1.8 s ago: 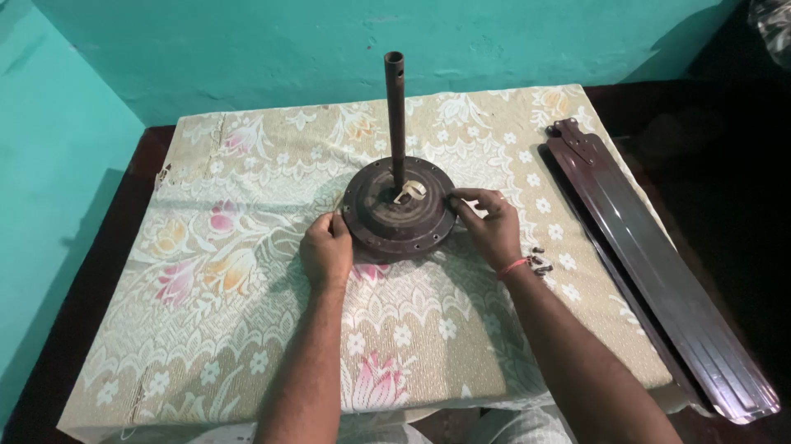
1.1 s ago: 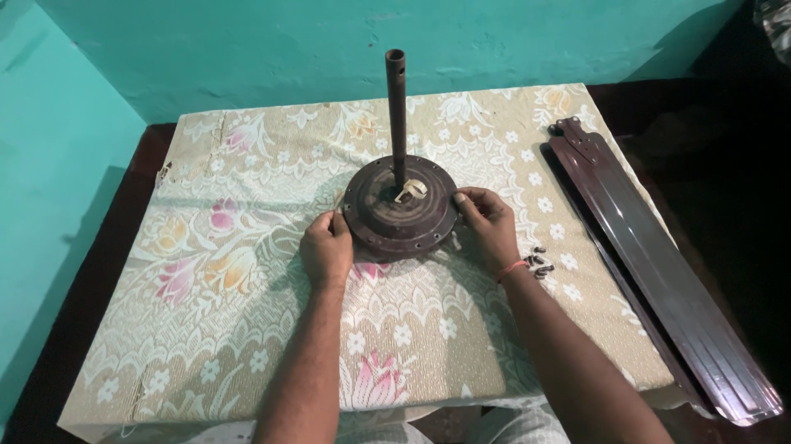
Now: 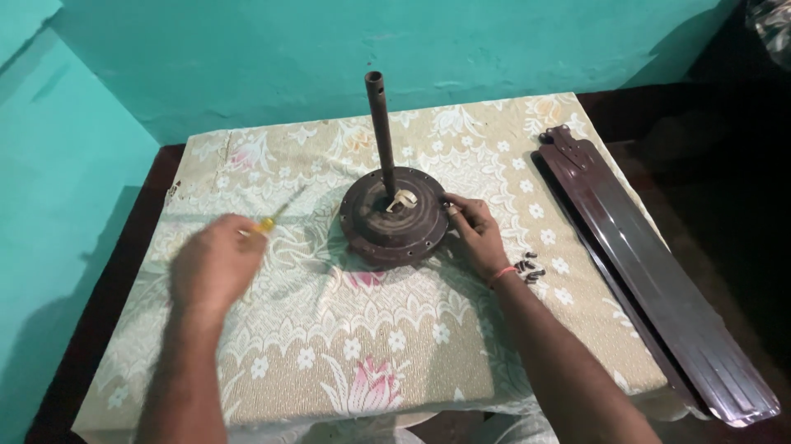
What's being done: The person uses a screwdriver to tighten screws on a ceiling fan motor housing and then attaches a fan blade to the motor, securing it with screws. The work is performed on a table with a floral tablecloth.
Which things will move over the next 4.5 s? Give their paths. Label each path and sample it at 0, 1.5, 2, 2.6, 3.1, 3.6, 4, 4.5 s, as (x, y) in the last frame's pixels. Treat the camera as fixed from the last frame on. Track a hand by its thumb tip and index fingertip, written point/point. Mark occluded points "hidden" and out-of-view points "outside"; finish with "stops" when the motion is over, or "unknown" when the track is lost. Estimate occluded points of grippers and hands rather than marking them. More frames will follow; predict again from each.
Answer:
yellow-handled screwdriver: (266, 224) (426, 156) (433, 145) (448, 151) (452, 154) (455, 153) (448, 152) (446, 151)
left hand: (262, 242)/(251, 238) (435, 160)/(410, 106) (452, 146)/(428, 95) (459, 135)/(451, 93) (463, 142)/(456, 99) (466, 137)/(466, 93) (458, 130)/(453, 95) (456, 124)/(447, 89)

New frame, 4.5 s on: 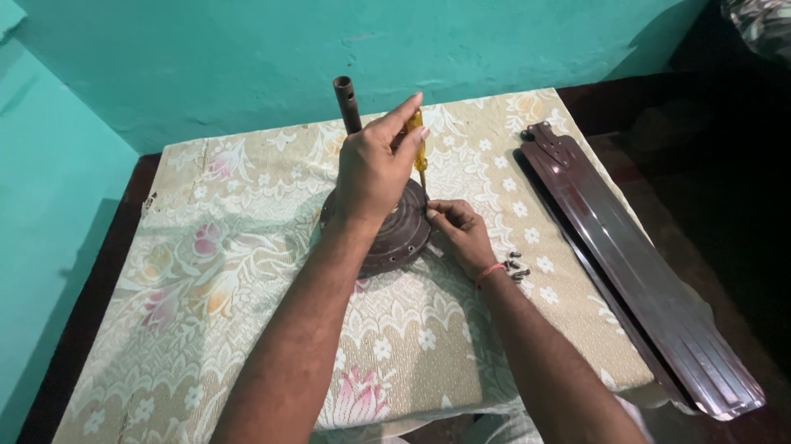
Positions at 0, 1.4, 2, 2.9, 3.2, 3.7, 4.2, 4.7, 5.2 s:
left hand: (426, 128)/(416, 93) (428, 130)/(416, 97) (431, 125)/(422, 95) (437, 127)/(432, 106) (441, 134)/(435, 108) (439, 132)/(435, 109) (437, 130)/(433, 103) (436, 136)/(431, 105) (442, 135)/(436, 104)

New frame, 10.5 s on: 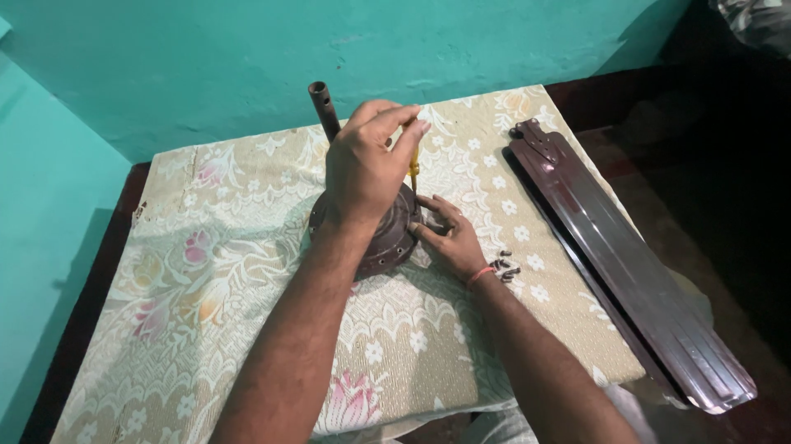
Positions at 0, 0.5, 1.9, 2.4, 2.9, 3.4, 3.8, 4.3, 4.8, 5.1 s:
dark brown ceiling fan motor with rod: (389, 232) (390, 232) (393, 232) (392, 230) (389, 229) (387, 229) (376, 228) (374, 222) stops
yellow-handled screwdriver: (414, 164) (416, 165) (415, 164) (412, 164) (411, 161) (410, 161) (359, 140) (295, 180) (327, 213) (334, 214)
left hand: (422, 124)/(412, 109) (423, 123)/(413, 98) (422, 124)/(411, 102) (418, 124)/(408, 99) (418, 131)/(407, 102) (420, 134)/(413, 104) (370, 140)/(358, 102) (306, 182)/(292, 151) (335, 222)/(330, 198) (341, 223)/(336, 199)
right hand: (411, 229)/(417, 198) (413, 228)/(418, 199) (414, 227)/(419, 198) (412, 228)/(418, 199) (413, 227)/(418, 199) (412, 228)/(417, 198) (424, 216)/(420, 201) (426, 196)/(420, 216) (418, 207)/(422, 209) (420, 204)/(423, 199)

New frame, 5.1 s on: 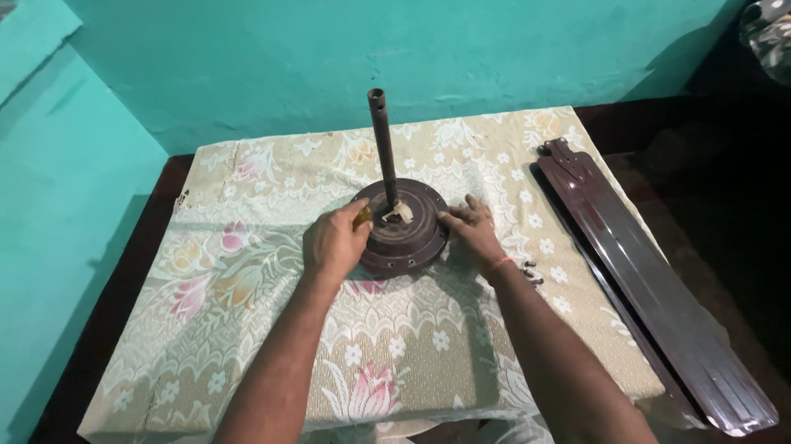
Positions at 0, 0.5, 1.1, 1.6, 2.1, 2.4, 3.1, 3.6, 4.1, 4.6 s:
yellow-handled screwdriver: (361, 218) (362, 213) hidden hidden (345, 218) (344, 213) (293, 281) (293, 285) stops
left hand: (368, 227)/(363, 205) (366, 220)/(361, 199) (355, 247)/(345, 239) (348, 232)/(340, 226) (348, 224)/(340, 206) (345, 219)/(339, 199) (349, 225)/(347, 200) (347, 227)/(345, 202) stops
right hand: (443, 214)/(444, 210) (448, 221)/(444, 219) (444, 218)/(440, 212) (449, 218)/(446, 220) (449, 224)/(446, 220) (450, 228)/(447, 226) (508, 236)/(488, 204) (560, 249)/(540, 227) (535, 284)/(526, 271) (534, 278)/(530, 267)

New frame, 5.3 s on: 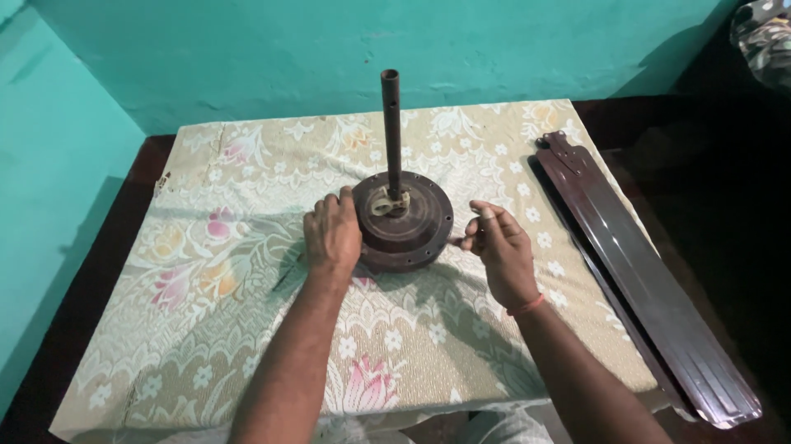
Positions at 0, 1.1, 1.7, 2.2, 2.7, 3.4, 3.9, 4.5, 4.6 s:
dark brown ceiling fan motor with rod: (402, 221) (399, 222) (400, 217) (430, 231) stops
yellow-handled screwdriver: (284, 275) (293, 283) (294, 282) (379, 191) (436, 148) (445, 152) (452, 148) (457, 147) (459, 144)
small dark screw: (478, 212) (448, 212) stops
left hand: (346, 213)/(341, 185) (361, 213)/(351, 195) (360, 213)/(349, 195) (382, 197)/(374, 167) (450, 147)/(437, 112) (455, 146)/(443, 115) (464, 146)/(454, 105) (467, 149)/(463, 103) (471, 148)/(465, 100)
right hand: (486, 209)/(468, 201) (454, 218)/(451, 210) (450, 221)/(445, 213) stops

